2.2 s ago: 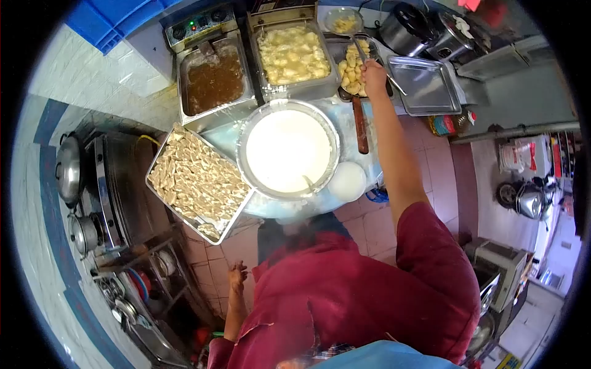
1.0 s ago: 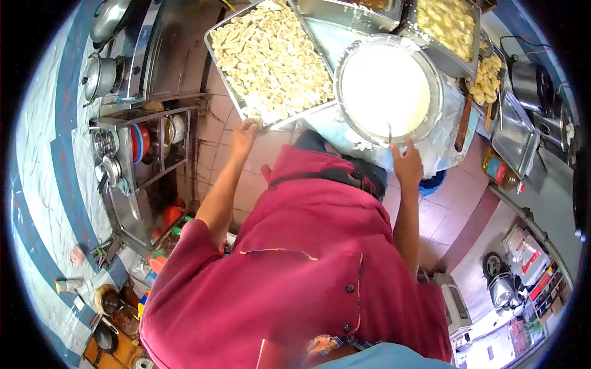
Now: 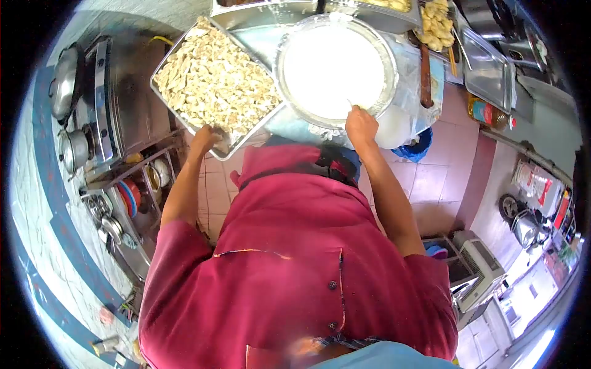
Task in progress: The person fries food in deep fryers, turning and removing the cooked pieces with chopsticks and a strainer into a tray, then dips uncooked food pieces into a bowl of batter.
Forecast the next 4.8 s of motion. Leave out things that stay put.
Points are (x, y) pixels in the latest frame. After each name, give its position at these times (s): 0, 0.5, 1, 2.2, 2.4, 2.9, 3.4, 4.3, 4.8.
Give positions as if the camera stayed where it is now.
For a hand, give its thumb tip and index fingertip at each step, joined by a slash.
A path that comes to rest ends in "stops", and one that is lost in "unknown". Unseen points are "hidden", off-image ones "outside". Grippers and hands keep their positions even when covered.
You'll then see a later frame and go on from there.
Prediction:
metal spoon: (352, 105) (356, 107) (369, 108) (352, 107) (367, 101) (372, 96) (357, 92) (353, 108) (345, 101)
pale food piece: (212, 132) (240, 89) (330, 95) (330, 99) (332, 98) (331, 95) (338, 86) outside hidden
left hand: (220, 137)/(212, 132) (233, 92)/(235, 91) (330, 97)/(330, 90) (331, 88)/(326, 95) (332, 89)/(328, 95) (330, 85)/(325, 91) (335, 82)/(338, 81) outside (206, 89)/(199, 88)
right hand: (356, 114)/(355, 114) (361, 122)/(361, 124) (374, 122)/(374, 129) (366, 118)/(363, 120) (372, 117)/(372, 120) (372, 114)/(372, 116) (360, 108)/(355, 109) (362, 121)/(354, 123) (359, 118)/(353, 120)

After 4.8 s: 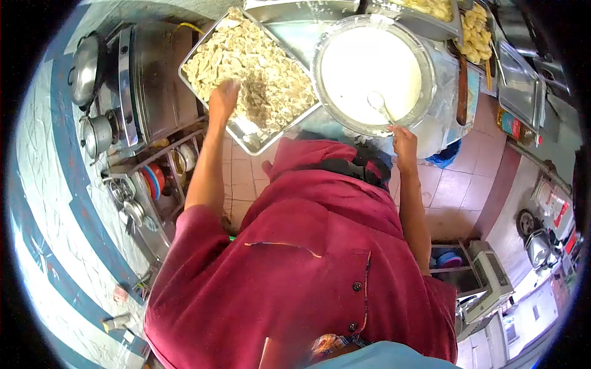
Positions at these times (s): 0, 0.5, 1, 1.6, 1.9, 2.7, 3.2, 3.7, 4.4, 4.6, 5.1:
metal spoon: (381, 107) (388, 109) (383, 117) (407, 114) (397, 116) (401, 117) (403, 111) (409, 107) (404, 96) (403, 107) (405, 106)
pale food piece: hidden hidden (250, 128) (360, 96) (366, 104) (367, 103) (367, 99) (369, 100) (367, 88) (337, 21) hidden
left hand: (240, 85)/(232, 82) (255, 139)/(253, 134) (248, 132)/(250, 127) (358, 104)/(353, 92) (363, 108)/(363, 99) (366, 93)/(368, 99) (366, 90)/(366, 97) (369, 90)/(366, 96) (366, 79)/(367, 81) (326, 16)/(329, 18) outside
right hand: (395, 127)/(388, 129) (397, 120)/(391, 121) (385, 130)/(385, 133) (409, 131)/(408, 135) (398, 130)/(397, 134) (403, 131)/(404, 137) (404, 128)/(404, 133) (406, 125)/(405, 126) (406, 111)/(400, 110) (407, 123)/(401, 124) (408, 123)/(404, 124)

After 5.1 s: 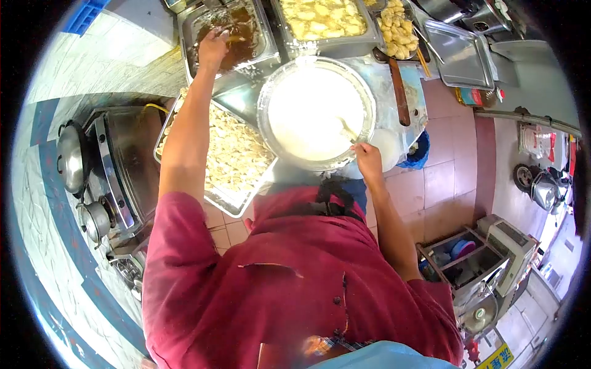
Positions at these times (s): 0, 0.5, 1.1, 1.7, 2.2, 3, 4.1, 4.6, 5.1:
metal spoon: (349, 132) (360, 104) (364, 100) (364, 92) (365, 99) (330, 140) (348, 145) stops
pale food piece: hidden hidden hidden hidden hidden (228, 190) (268, 162) (319, 138) (318, 142)
left hand: (228, 34)/(221, 31) (252, 106)/(246, 106) (242, 116)/(245, 117) (240, 111)/(244, 109) (234, 127)/(230, 125) (232, 195)/(222, 187) (263, 164)/(265, 159) (318, 143)/(316, 137) (316, 135)/(313, 136)
right hand: (357, 146)/(354, 149) (367, 109)/(364, 110) (372, 106)/(367, 105) (370, 97)/(365, 97) (371, 100)/(368, 99) (345, 154)/(341, 155) (359, 158)/(359, 159) (358, 161)/(361, 167) (358, 158)/(360, 164)

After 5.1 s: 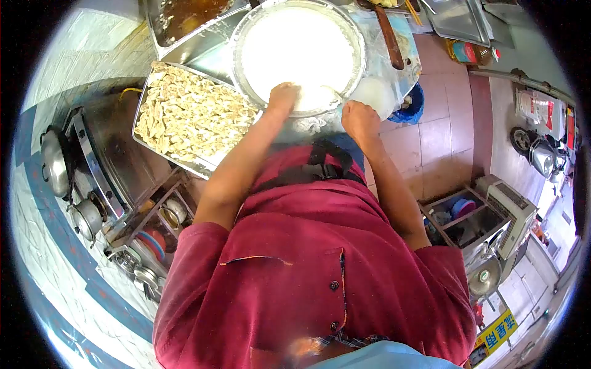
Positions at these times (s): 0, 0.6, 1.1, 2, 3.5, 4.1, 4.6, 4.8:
metal spoon: (336, 93) (334, 93) (314, 102) (329, 91) (318, 91) stops
pale food piece: (303, 92) (297, 92) (304, 90) (194, 10) hidden hidden hidden hidden
left hand: (299, 85)/(296, 87) (293, 81)/(295, 88) (298, 81)/(297, 90) (193, 10)/(188, 12) (267, 132)/(266, 124) (170, 156)/(164, 158) (172, 152)/(167, 152) (170, 151)/(167, 154)
right hand: (349, 104)/(351, 112) (341, 104)/(344, 108) (329, 108)/(328, 111) (343, 97)/(337, 103) (330, 95)/(326, 100) stops

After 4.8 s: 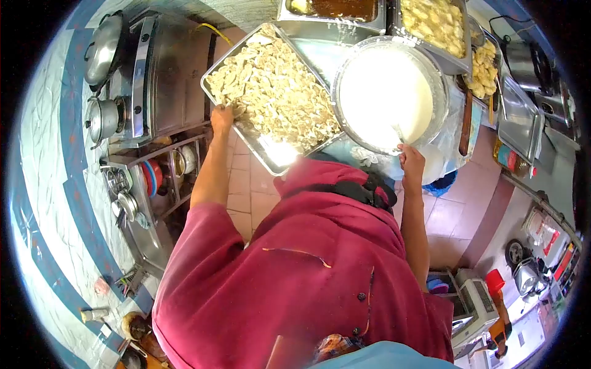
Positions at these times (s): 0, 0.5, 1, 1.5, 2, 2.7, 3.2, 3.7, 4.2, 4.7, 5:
metal spoon: (399, 134) (400, 135) (414, 141) (414, 147) (410, 145) (391, 143) (416, 127) (406, 139) (403, 135) (401, 135) (403, 139)
pale food piece: (233, 110) (231, 103) (300, 104) (385, 124) (381, 127) (384, 130) (384, 111) outside hidden hidden hidden
left hand: (229, 106)/(223, 106) (231, 106)/(220, 100) (296, 99)/(298, 97) (381, 132)/(383, 122) (380, 121)/(376, 118) (383, 120)/(379, 125) (378, 102)/(379, 106) outside (241, 67)/(234, 64) (242, 115)/(236, 101) (249, 116)/(238, 104)
right hand: (405, 147)/(399, 147) (406, 147)/(399, 147) (416, 155)/(414, 157) (415, 162)/(413, 167) (414, 157)/(411, 163) (397, 156)/(394, 154) (418, 141)/(411, 138) (412, 154)/(404, 153) (410, 149)/(403, 148) (408, 147)/(401, 146) (409, 152)/(402, 151)

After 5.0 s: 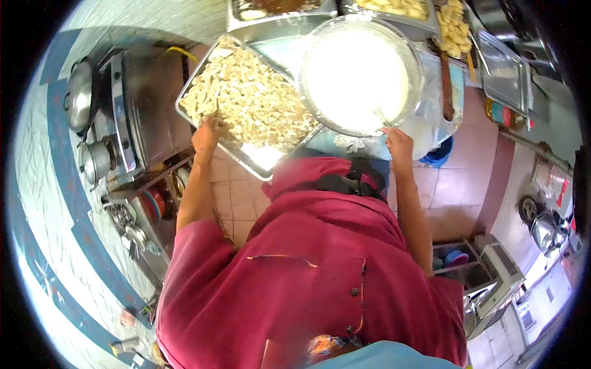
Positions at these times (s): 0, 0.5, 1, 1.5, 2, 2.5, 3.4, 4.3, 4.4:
metal spoon: (381, 117) (384, 118) (395, 124) (397, 122) (391, 120) (394, 115) (385, 124) (378, 122) (372, 123)
pale food piece: (211, 117) (253, 100) (357, 108) (360, 109) (352, 110) (354, 108) outside hidden hidden
left hand: (225, 129)/(212, 120) (251, 103)/(246, 95) (353, 115)/(352, 101) (357, 117)/(352, 104) (346, 102)/(346, 109) (349, 101)/(348, 105) outside (207, 119)/(199, 114) (209, 114)/(202, 108)
right hand: (390, 129)/(383, 130) (390, 131)/(383, 132) (401, 139)/(400, 145) (398, 136)/(397, 144) (394, 133)/(395, 140) (396, 132)/(395, 137) (395, 142)/(388, 143) (391, 131)/(383, 133) (385, 132)/(378, 134)

